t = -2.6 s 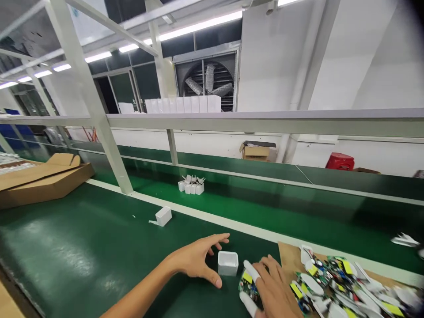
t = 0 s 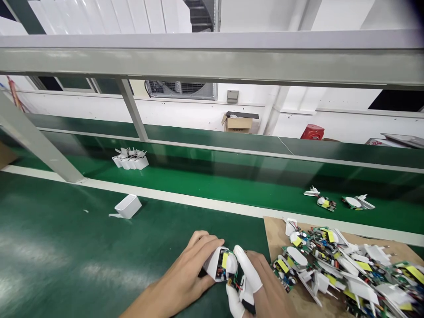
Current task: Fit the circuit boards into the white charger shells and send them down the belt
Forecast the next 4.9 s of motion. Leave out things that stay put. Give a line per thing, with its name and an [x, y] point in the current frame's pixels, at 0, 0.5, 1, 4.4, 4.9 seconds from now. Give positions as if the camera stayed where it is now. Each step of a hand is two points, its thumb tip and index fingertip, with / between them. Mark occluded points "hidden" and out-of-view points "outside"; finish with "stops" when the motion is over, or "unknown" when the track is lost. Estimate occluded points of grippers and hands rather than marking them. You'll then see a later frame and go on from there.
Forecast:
white charger shell: [215, 264] [215, 263] [218, 266] [259, 236] [259, 236]
circuit board with round white pad: [354, 203] [354, 203] [354, 203] [300, 186] [304, 238]
left hand: [217, 269]/[227, 244] [219, 271]/[226, 243] [224, 279]/[228, 249] [314, 199]/[311, 182] [350, 288]/[356, 242]

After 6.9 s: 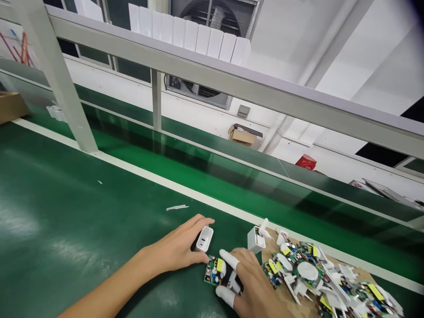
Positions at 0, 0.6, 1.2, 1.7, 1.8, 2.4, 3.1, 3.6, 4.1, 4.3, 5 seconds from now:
white charger shell: [204, 238] [210, 241] [224, 248] [227, 250] [227, 250] [227, 249] [227, 248] [227, 247] [227, 246] [227, 245] [228, 250]
green circuit board with plug: [216, 270] [238, 250] [233, 256] [233, 255] [233, 255] [233, 255] [235, 253] [235, 252] [240, 250] [244, 249] [237, 253]
left hand: [205, 258]/[215, 224] [212, 271]/[214, 218] [211, 253]/[232, 236] [211, 251]/[234, 235] [212, 251]/[234, 236] [213, 252]/[235, 238] [214, 252]/[234, 236] [212, 253]/[233, 236] [217, 250]/[232, 235] [217, 248]/[228, 233] [216, 254]/[235, 238]
right hand: [231, 284]/[220, 252] [250, 265]/[250, 244] [248, 274]/[242, 248] [247, 275]/[245, 242] [246, 274]/[245, 241] [244, 281]/[244, 243] [244, 280]/[247, 242] [245, 281]/[245, 241] [250, 272]/[249, 239] [250, 269]/[248, 241] [251, 274]/[246, 246]

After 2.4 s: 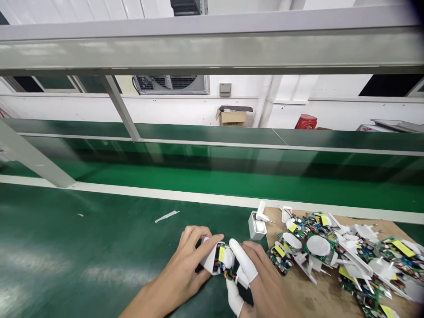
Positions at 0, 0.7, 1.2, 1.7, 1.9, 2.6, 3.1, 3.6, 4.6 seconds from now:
left hand: [206, 258]/[224, 238] [207, 257]/[224, 236] [207, 258]/[223, 235] [211, 254]/[222, 234] [212, 251]/[220, 232] [209, 259]/[224, 238] stops
right hand: [243, 282]/[231, 243] [243, 282]/[234, 242] [243, 282]/[232, 241] [243, 275]/[233, 240] [241, 273]/[231, 242] [246, 276]/[229, 250] stops

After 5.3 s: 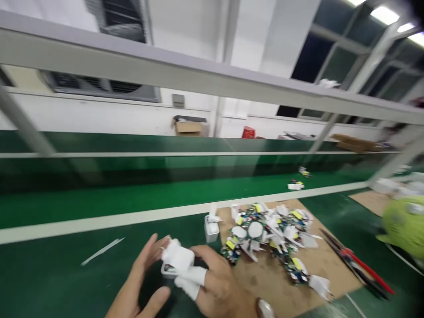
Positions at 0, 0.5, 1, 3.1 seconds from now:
white charger shell: [175, 263] [170, 275] [174, 281] hidden
left hand: [158, 282]/[149, 241] [158, 275]/[160, 244] [176, 295]/[160, 252] unknown
right hand: [180, 285]/[174, 276] [185, 287]/[171, 277] [187, 268]/[175, 269] outside

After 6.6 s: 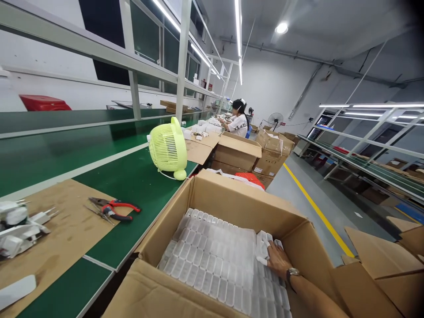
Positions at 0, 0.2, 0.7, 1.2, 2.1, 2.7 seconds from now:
bunch of white charger shells: [266, 247] [266, 246] outside hidden hidden hidden

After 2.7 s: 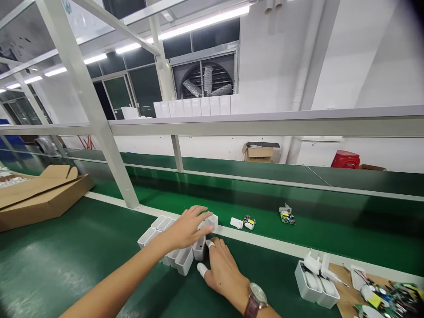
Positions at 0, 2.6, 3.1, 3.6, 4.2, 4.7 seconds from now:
white charger shell: hidden hidden hidden [252, 271] [252, 282] [257, 278]
green circuit board with plug: hidden hidden outside outside outside [292, 300]
left hand: [211, 226]/[212, 214] outside [234, 240]/[229, 231] [254, 281]/[255, 285] [250, 308]/[253, 254] outside/[250, 255]

